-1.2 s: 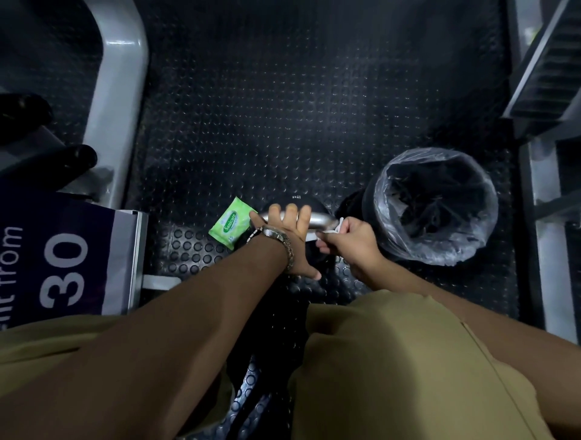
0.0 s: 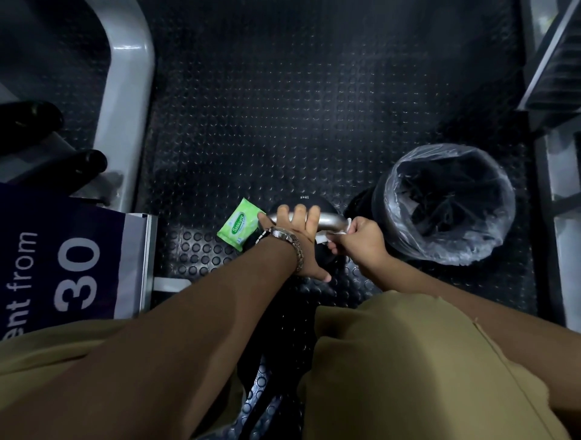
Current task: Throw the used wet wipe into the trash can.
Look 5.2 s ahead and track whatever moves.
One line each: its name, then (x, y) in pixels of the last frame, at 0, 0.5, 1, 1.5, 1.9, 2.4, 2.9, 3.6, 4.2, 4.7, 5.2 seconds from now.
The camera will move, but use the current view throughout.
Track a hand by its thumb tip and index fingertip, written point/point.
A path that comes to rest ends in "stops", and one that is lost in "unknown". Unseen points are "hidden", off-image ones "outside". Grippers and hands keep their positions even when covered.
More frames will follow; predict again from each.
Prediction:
white wet wipe: (334, 233) (335, 234) (340, 251) (307, 258) (323, 244) (330, 226) (327, 226) (332, 234) stops
left hand: (331, 277)/(312, 202) (329, 276)/(312, 201) (316, 233)/(306, 219) (313, 254)/(306, 263) (315, 241)/(317, 242) (337, 249)/(343, 232) (337, 252)/(339, 235) (339, 256)/(345, 239) (343, 260)/(343, 239) (347, 263)/(347, 244) (346, 254)/(345, 239)
right hand: (329, 238)/(352, 232) (331, 239)/(352, 229) (346, 257)/(334, 244) (353, 223)/(343, 205) (336, 230)/(337, 219) (336, 228)/(335, 219) (337, 228)/(336, 218) stops

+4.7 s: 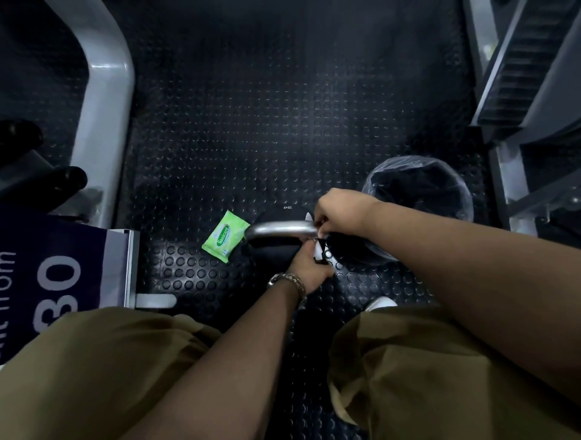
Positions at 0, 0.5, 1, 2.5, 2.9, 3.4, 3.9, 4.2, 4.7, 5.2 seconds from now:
white wet wipe: (316, 240) (315, 239) (310, 232) (309, 237) (309, 238) (313, 246) (327, 218) (401, 173) (408, 208) (406, 229)
left hand: (330, 267)/(329, 249) (329, 259)/(328, 245) (318, 257)/(319, 244) (322, 258)/(315, 249) (321, 260)/(316, 251) (309, 241)/(311, 243) (326, 217)/(326, 217) (301, 238)/(306, 222) (297, 228)/(306, 221) (304, 241)/(306, 224)
right hand: (322, 235)/(319, 227) (321, 235)/(321, 228) (321, 237)/(322, 227) (321, 237)/(325, 227) (322, 236)/(324, 227) (321, 237)/(324, 225) (340, 222)/(340, 216) (412, 175)/(421, 176) (429, 211)/(427, 203) (417, 211)/(419, 196)

